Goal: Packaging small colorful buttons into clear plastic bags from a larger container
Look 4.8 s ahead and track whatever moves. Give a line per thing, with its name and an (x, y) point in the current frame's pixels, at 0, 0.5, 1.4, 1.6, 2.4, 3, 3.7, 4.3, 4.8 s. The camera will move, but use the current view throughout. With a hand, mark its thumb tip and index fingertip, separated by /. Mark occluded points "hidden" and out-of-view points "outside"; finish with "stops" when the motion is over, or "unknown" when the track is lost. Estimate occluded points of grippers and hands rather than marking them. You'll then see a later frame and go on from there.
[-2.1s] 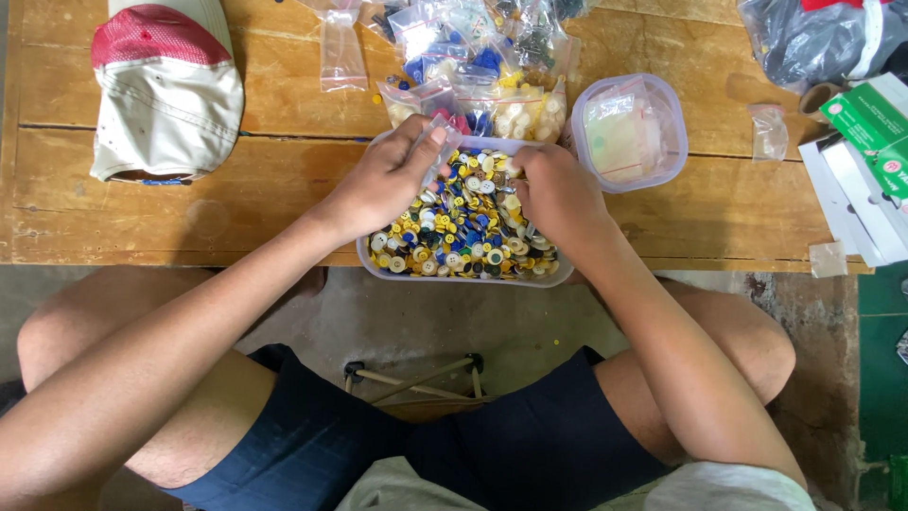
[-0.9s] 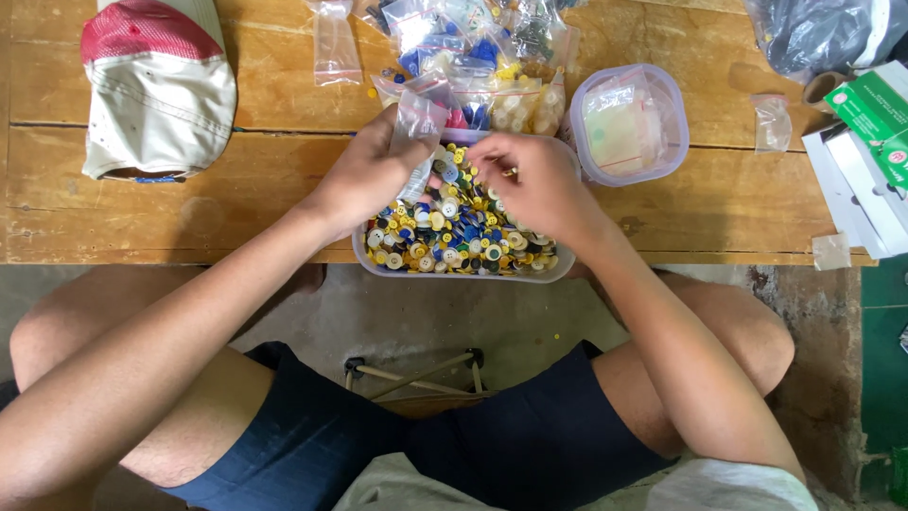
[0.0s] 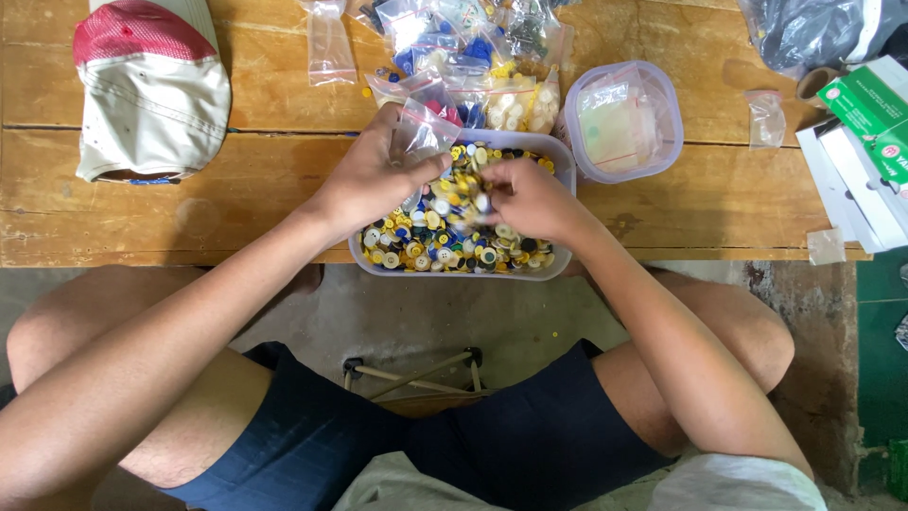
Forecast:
small clear zip bag with grey buttons: (421, 139) (422, 138) (425, 143) (428, 150) (428, 153) (431, 162) (432, 162) (430, 155) (436, 168)
left hand: (440, 164)/(424, 134) (438, 164)/(421, 132) (447, 174)/(433, 131) (436, 182)/(431, 144) (440, 186)/(438, 148) (451, 175)/(443, 156) (451, 180)/(443, 160) (443, 162)/(434, 141) (447, 184)/(448, 172)
right hand: (490, 198)/(474, 184) (476, 227)/(458, 230) (503, 196)/(503, 205) (522, 221)/(533, 233) (482, 181)/(456, 171) (525, 201)/(524, 198) (476, 203)/(467, 196) (501, 167)/(467, 151) (513, 245)/(521, 229)

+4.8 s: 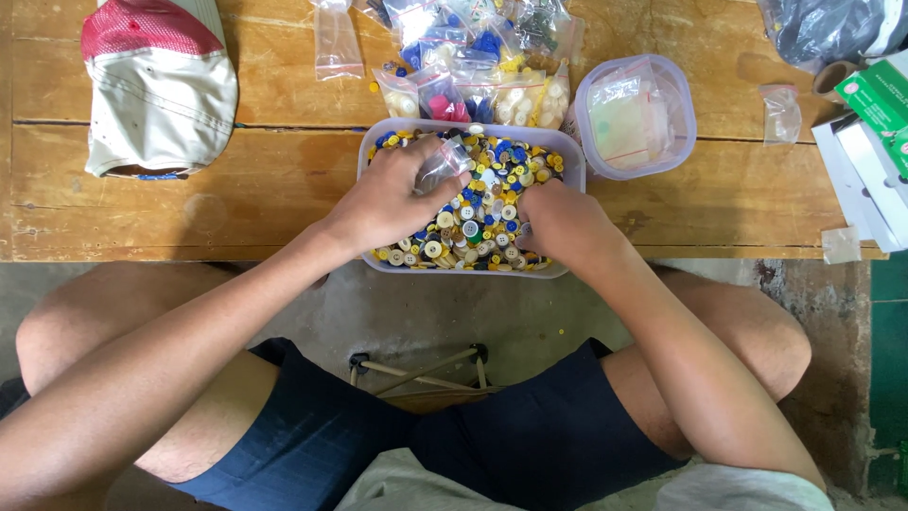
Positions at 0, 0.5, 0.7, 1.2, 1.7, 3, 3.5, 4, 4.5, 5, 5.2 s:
small clear zip bag with grey buttons: (443, 165) (442, 169) (443, 165) (443, 166) (445, 168) (451, 182) (461, 178) (466, 185) (463, 200) stops
grey button: hidden hidden (490, 217) (477, 225) (482, 224) (479, 173) hidden hidden hidden hidden hidden
left hand: (454, 181)/(455, 169) (454, 183)/(455, 176) (452, 177)/(456, 170) (453, 176)/(457, 167) (454, 182)/(456, 166) (467, 207)/(476, 162) (465, 214)/(477, 153) (460, 215)/(482, 131) (451, 220)/(492, 130) (452, 226)/(498, 145) (447, 226)/(495, 143)
right hand: (520, 242)/(528, 226) (511, 230)/(510, 231) (486, 220)/(477, 221) (480, 222)/(465, 219) (480, 235)/(476, 231) (484, 173)/(467, 168) (486, 174)/(479, 167) (492, 185)/(476, 190) (478, 204)/(478, 199) (476, 205)/(470, 205) (479, 205)/(469, 200)

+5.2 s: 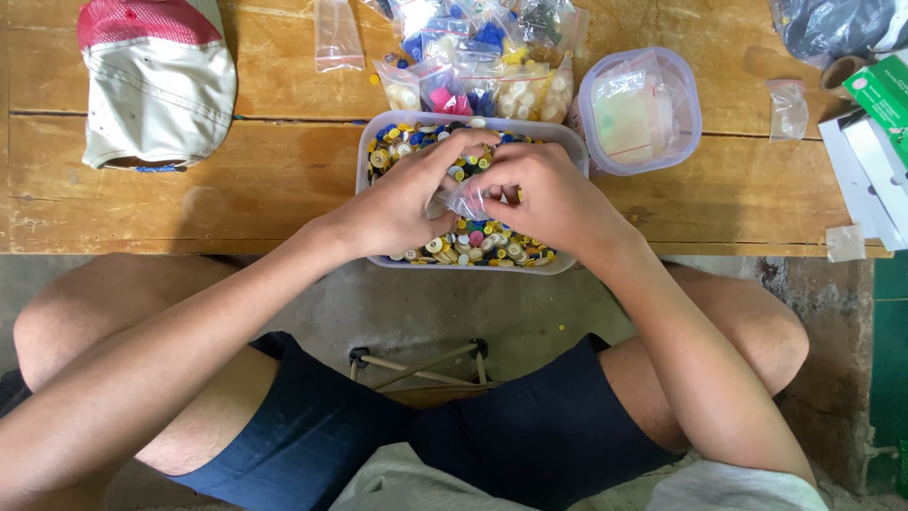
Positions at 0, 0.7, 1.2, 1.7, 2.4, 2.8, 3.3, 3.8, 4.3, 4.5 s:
small clear zip bag with grey buttons: (460, 200) (462, 178) (466, 172) (458, 169) (452, 164) (453, 143) (440, 127) (435, 131) (424, 132) (426, 132)
left hand: (447, 221)/(497, 137) (456, 203)/(494, 135) (455, 190)/(476, 157) (467, 185)/(485, 150) (458, 177)/(472, 154) (449, 155)/(468, 125) (454, 125)/(473, 130) (450, 115)/(468, 130) (441, 116)/(455, 123) (442, 118)/(459, 110)
right hand: (481, 201)/(470, 195) (491, 175)/(483, 173) (497, 183)/(482, 171) (496, 166)/(478, 161) (492, 166)/(480, 152) (511, 135)/(511, 135) (540, 184)/(536, 172) (480, 190)/(468, 187) (488, 173)/(480, 173) (472, 252)/(474, 227)

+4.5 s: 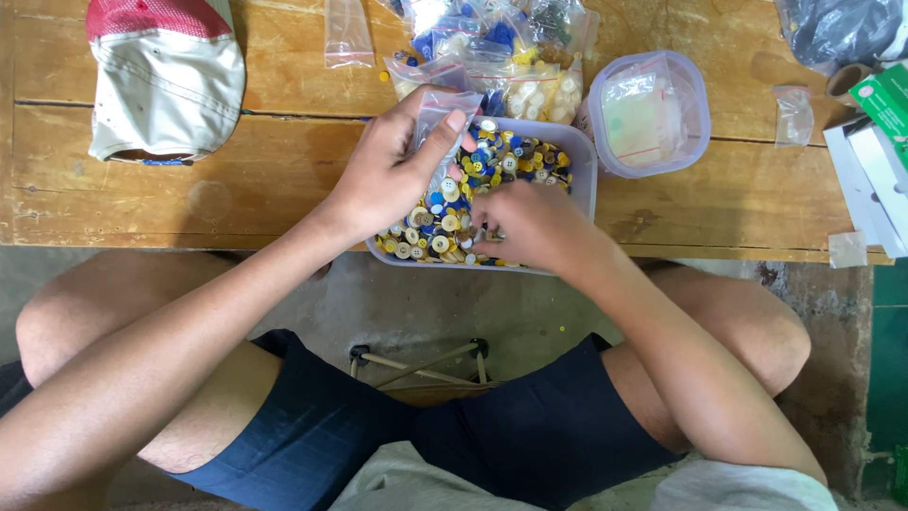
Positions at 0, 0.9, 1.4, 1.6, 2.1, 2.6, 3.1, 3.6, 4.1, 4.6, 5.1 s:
small clear zip bag with grey buttons: (441, 132) (442, 151) (443, 149) (446, 157) (455, 157) (414, 104) (439, 121) (423, 115) (423, 118) (425, 122) (428, 124)
left hand: (458, 118)/(474, 111) (459, 168)/(455, 142) (463, 167)/(448, 134) (466, 178)/(455, 147) (474, 177)/(471, 156) (453, 107)/(427, 88) (460, 117)/(456, 121) (449, 101)/(442, 92) (446, 101)/(449, 97) (430, 90)/(448, 90) (438, 94)/(451, 104)
right hand: (479, 253)/(481, 228) (482, 229)/(481, 221) (497, 194)/(493, 191) (495, 161)/(487, 133) (501, 135)/(481, 126) (427, 234)/(459, 255) (499, 194)/(520, 216) (448, 210)/(435, 169) (474, 229)/(472, 212) (457, 225)/(449, 234) (462, 198)/(450, 192)

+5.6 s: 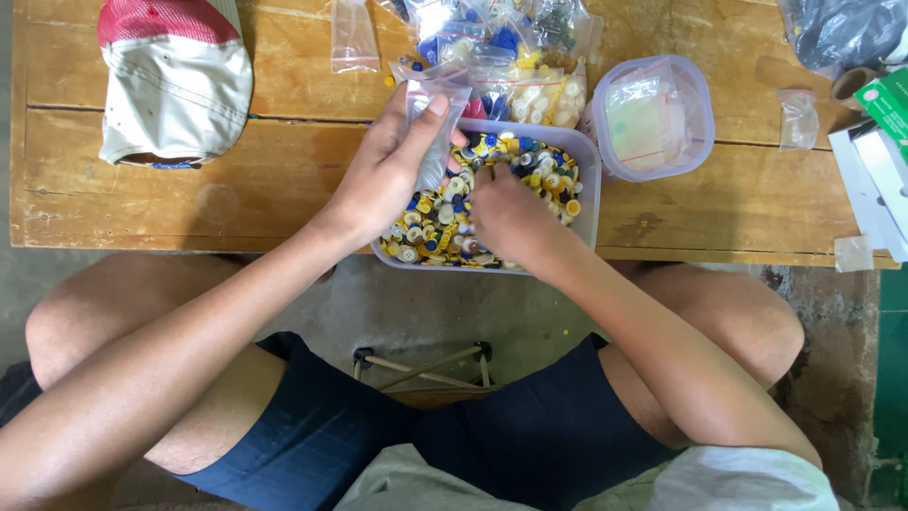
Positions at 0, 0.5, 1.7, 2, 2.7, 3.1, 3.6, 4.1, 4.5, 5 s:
small clear zip bag with grey buttons: (433, 129) (436, 132) (439, 131) (441, 132) (441, 133) (430, 116) (423, 121) (443, 196) (442, 172) (434, 168)
left hand: (440, 103)/(457, 103) (441, 105)/(456, 111) (444, 105)/(460, 107) (445, 106)/(464, 107) (448, 106)/(462, 103) (468, 130)/(448, 91) (447, 115)/(454, 105) (459, 223)/(446, 203) (438, 193)/(445, 167) (422, 182)/(433, 146)
right hand: (482, 217)/(483, 194) (511, 162)/(514, 160) (502, 184)/(499, 195) (493, 199)/(487, 178) (473, 198)/(451, 187) (463, 237)/(461, 204) (503, 177)/(493, 150) (504, 241)/(498, 245) (508, 181)/(501, 173) (475, 214)/(461, 205)

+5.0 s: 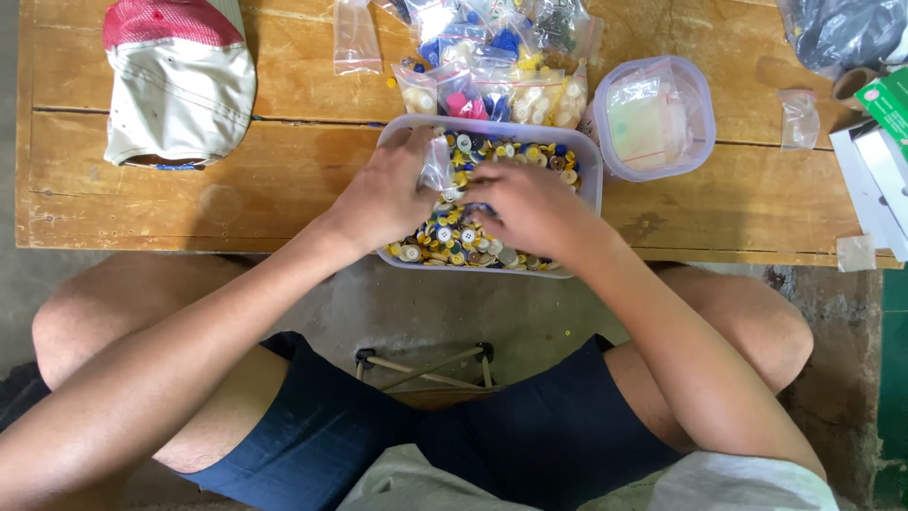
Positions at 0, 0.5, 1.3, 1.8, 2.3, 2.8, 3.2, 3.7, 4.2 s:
small clear zip bag with grey buttons: (438, 165) (443, 156) (437, 161) (437, 162) (443, 169) (423, 103) (426, 104) (439, 99) (441, 102)
left hand: (426, 179)/(437, 143) (451, 181)/(460, 147) (433, 180)/(440, 148) (434, 178)/(439, 135) (451, 182)/(475, 167) (458, 118)/(443, 106) (462, 128)/(443, 101) (465, 129)/(447, 90) (466, 131)/(446, 94)
right hand: (479, 211)/(465, 203) (524, 179)/(507, 171) (526, 185)/(535, 194) (523, 172)/(517, 161) (494, 196)/(476, 184) (425, 260)/(403, 258) (462, 206)/(459, 202) (441, 258)/(441, 203) (472, 221)/(462, 202)

